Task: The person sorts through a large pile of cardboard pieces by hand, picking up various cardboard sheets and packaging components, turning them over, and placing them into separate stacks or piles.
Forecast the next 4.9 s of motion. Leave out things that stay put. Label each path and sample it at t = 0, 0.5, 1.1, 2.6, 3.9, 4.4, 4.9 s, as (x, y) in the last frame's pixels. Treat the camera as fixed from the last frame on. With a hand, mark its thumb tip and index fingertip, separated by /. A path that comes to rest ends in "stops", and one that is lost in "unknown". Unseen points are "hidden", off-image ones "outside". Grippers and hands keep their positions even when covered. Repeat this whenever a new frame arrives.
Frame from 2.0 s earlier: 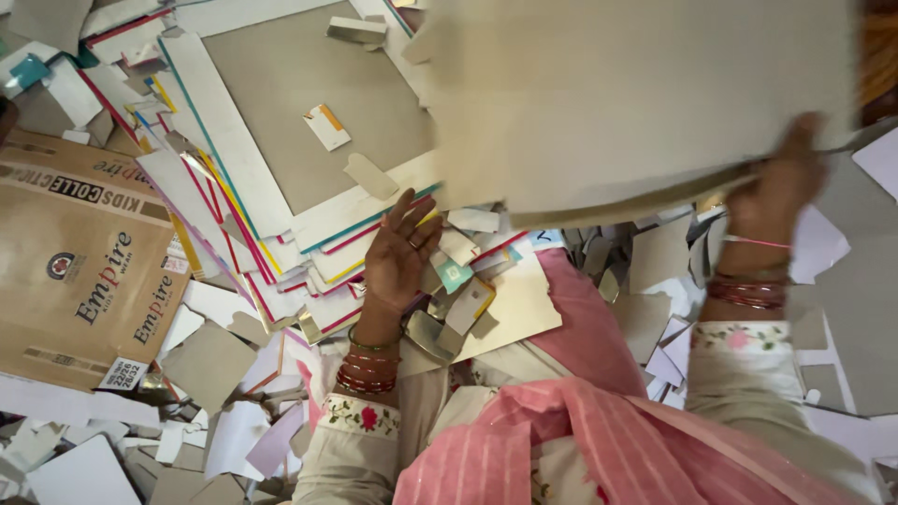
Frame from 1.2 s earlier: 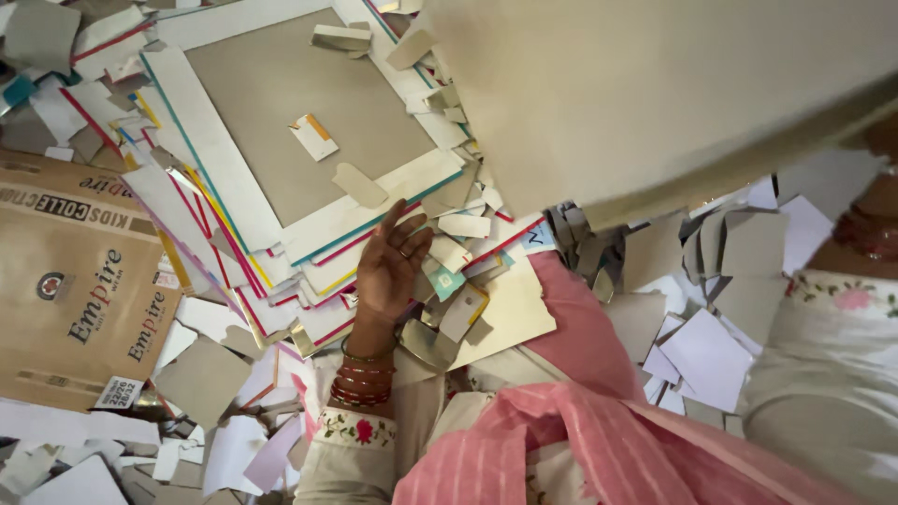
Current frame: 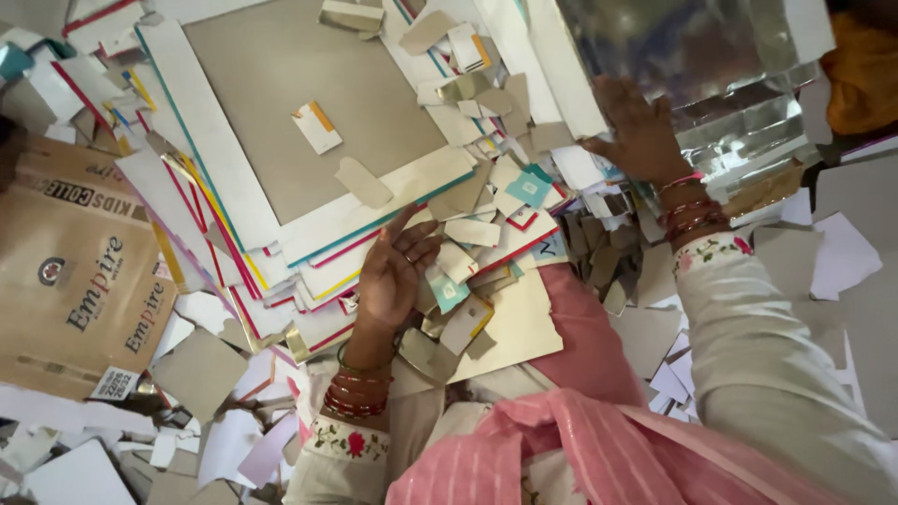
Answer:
silver foil cardboard sheet with grey back: (688, 49) (648, 59) (624, 50) stops
teal and pink Lakshmi box: (309, 105) (309, 105) (291, 114) (357, 91) (326, 124) (358, 104) (418, 124)
left hand: (384, 230)/(414, 208) (379, 233)/(409, 206) (389, 244)/(421, 206) (377, 232)/(387, 199) (390, 222)/(422, 214) (386, 237)/(400, 221) (406, 244)/(413, 225)
right hand: (589, 140)/(602, 81) (539, 136)/(560, 80) (413, 214)/(387, 166) (479, 183)/(478, 164) (459, 216)/(456, 192) (612, 123)/(601, 117) (617, 144)/(587, 124)

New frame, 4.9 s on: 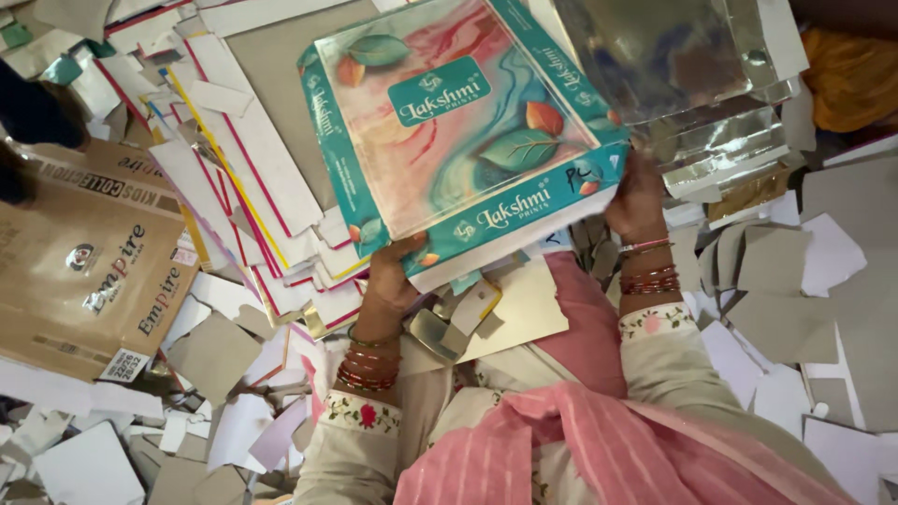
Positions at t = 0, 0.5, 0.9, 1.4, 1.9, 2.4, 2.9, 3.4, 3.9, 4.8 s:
teal and pink Lakshmi box: (449, 112) (447, 116) (457, 118) (551, 45) (432, 60) (415, 130) (409, 121) (429, 125) (447, 123) (482, 110)
left hand: (419, 236)/(427, 218) (421, 238)/(427, 222) (431, 240)/(443, 235) (430, 225)/(420, 191) (414, 216)/(422, 187) (423, 208)/(424, 202) (394, 203)/(420, 196) (411, 218)/(417, 202) (444, 260)/(453, 244) (355, 214)/(378, 196)
right hand: (635, 148)/(606, 126) (595, 175)/(589, 156) (607, 156)/(591, 154) (705, 98)/(700, 80) (570, 167)/(525, 136) (483, 278)/(466, 206) (478, 237)/(464, 220) (467, 271)/(449, 248) (385, 252)/(365, 191) (544, 214)/(534, 217)

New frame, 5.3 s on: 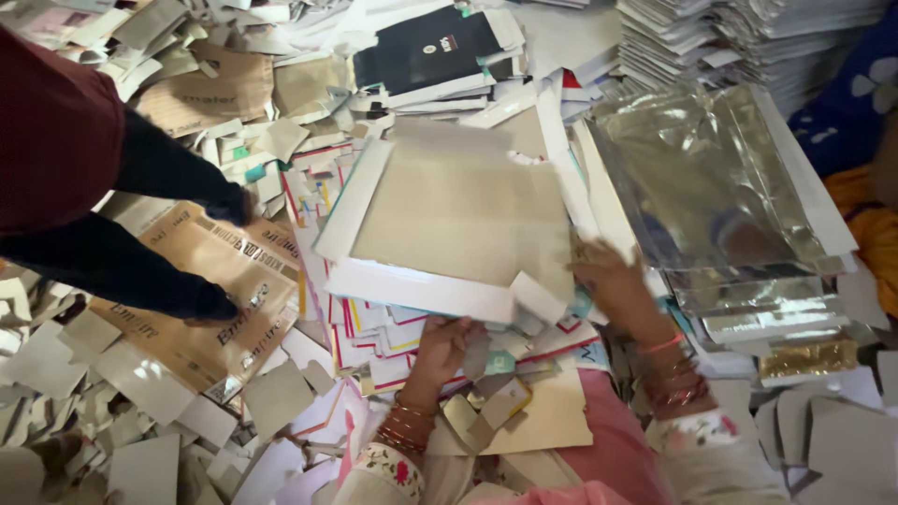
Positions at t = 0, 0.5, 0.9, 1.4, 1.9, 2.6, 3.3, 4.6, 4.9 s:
teal and pink Lakshmi box: (456, 217) (448, 222) (469, 222) (459, 212) (462, 205) (493, 214) (477, 205) (372, 223) (417, 214)
left hand: (465, 321)/(469, 314) (451, 300)/(475, 300) (478, 313)/(486, 312) (463, 312)/(464, 303) (459, 302)/(455, 304) (473, 317)/(472, 317) (493, 327)/(488, 318) (373, 326)/(372, 332) (418, 311)/(422, 313)
right hand: (585, 284)/(558, 262) (501, 317)/(509, 295) (524, 309)/(524, 284) (510, 325)/(508, 298) (539, 333)/(536, 316) (602, 256)/(612, 256) (565, 287)/(573, 255) (575, 383)/(574, 358) (656, 442)/(649, 401)

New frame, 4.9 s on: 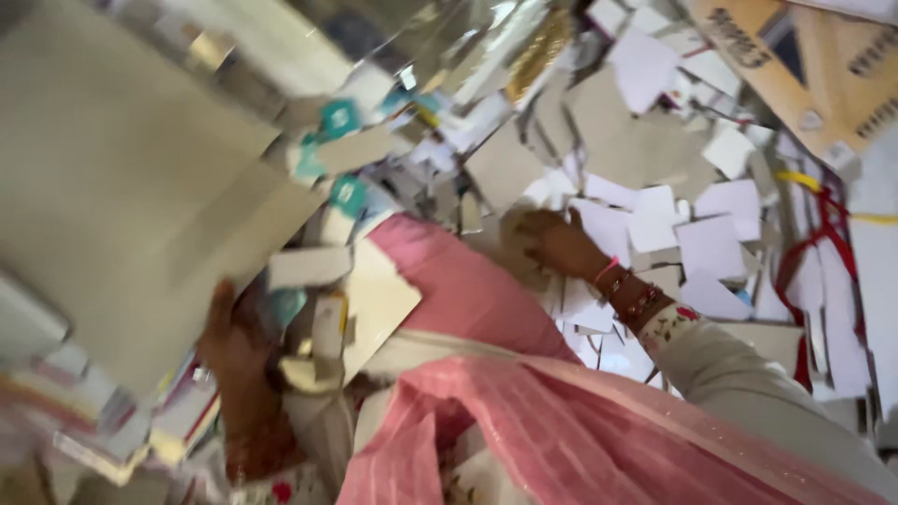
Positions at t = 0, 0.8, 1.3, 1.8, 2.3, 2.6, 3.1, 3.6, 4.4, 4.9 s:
teal and pink Lakshmi box: (119, 175) (311, 59) outside (281, 36) (317, 6) outside (344, 16) (349, 75) (333, 73) outside
stack of flattened boxes with pink and yellow edges: (70, 386) (70, 386) (173, 165) (122, 190) (143, 181) outside outside outside outside outside
left hand: (226, 286)/(233, 284) (386, 257)/(376, 213) (107, 253)/(68, 296) (139, 261)/(132, 247) (196, 258)/(170, 244) outside outside outside outside outside
right hand: (530, 253)/(510, 221) (446, 171)/(415, 135) (425, 130)/(421, 128) (421, 142)/(425, 136) (470, 125)/(474, 116) (520, 100)/(527, 74) (520, 93)/(524, 71) (527, 93)/(533, 81) (514, 107)/(514, 91) (479, 93)/(476, 75)

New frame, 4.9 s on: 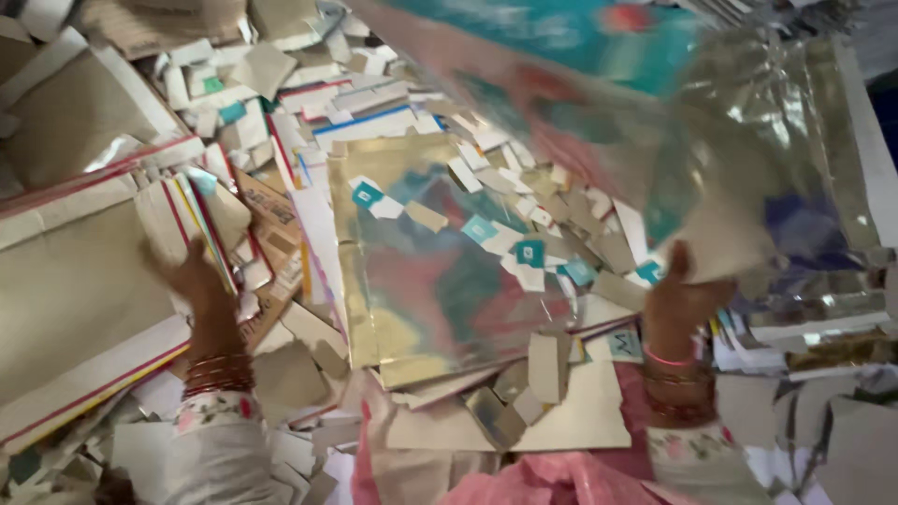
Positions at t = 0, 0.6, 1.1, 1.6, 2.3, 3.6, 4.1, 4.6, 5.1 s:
teal and pink Lakshmi box: (561, 98) (471, 204) (478, 207) (467, 196) (428, 194) (431, 263) (468, 207) (611, 205) (551, 135)
left hand: (184, 235)/(170, 230) (426, 251)/(371, 226) (419, 230)/(367, 219) (352, 234)/(340, 212) (357, 251)/(369, 237) (407, 329)/(395, 311) (410, 331)/(415, 314) (441, 335)/(437, 312) (360, 330)/(403, 299)
right hand: (674, 245)/(676, 232) (522, 302)/(488, 290) (514, 317)/(489, 292) (522, 308)/(498, 287) (524, 290)/(497, 266) (579, 289)/(604, 258) (601, 266)/(583, 257) (756, 152)/(740, 140) (624, 212)/(610, 189)

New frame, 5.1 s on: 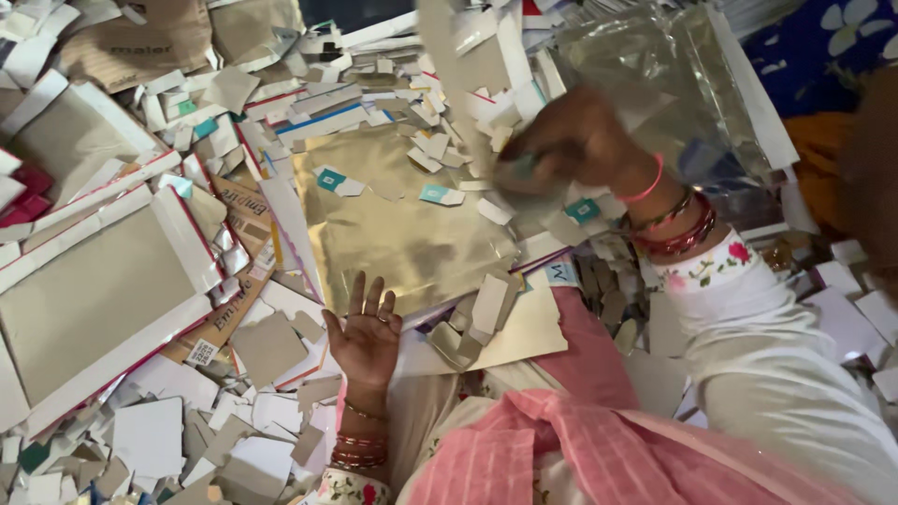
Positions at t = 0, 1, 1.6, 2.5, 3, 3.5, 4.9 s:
teal and pink Lakshmi box: (470, 91) (535, 284) (492, 236) (417, 216) (412, 209) (416, 204) (641, 92)
left hand: (322, 310)/(362, 275) (382, 285)/(377, 271) (338, 310)/(342, 286) (382, 314)/(391, 307) (405, 328)/(364, 299) (411, 320)/(363, 292) (460, 344)/(419, 310)
right hand: (546, 159)/(534, 139) (708, 221)/(664, 216) (706, 156)/(684, 131) (620, 237)/(605, 223) (523, 301)/(536, 250) (506, 377)/(496, 362) (675, 204)/(685, 196)

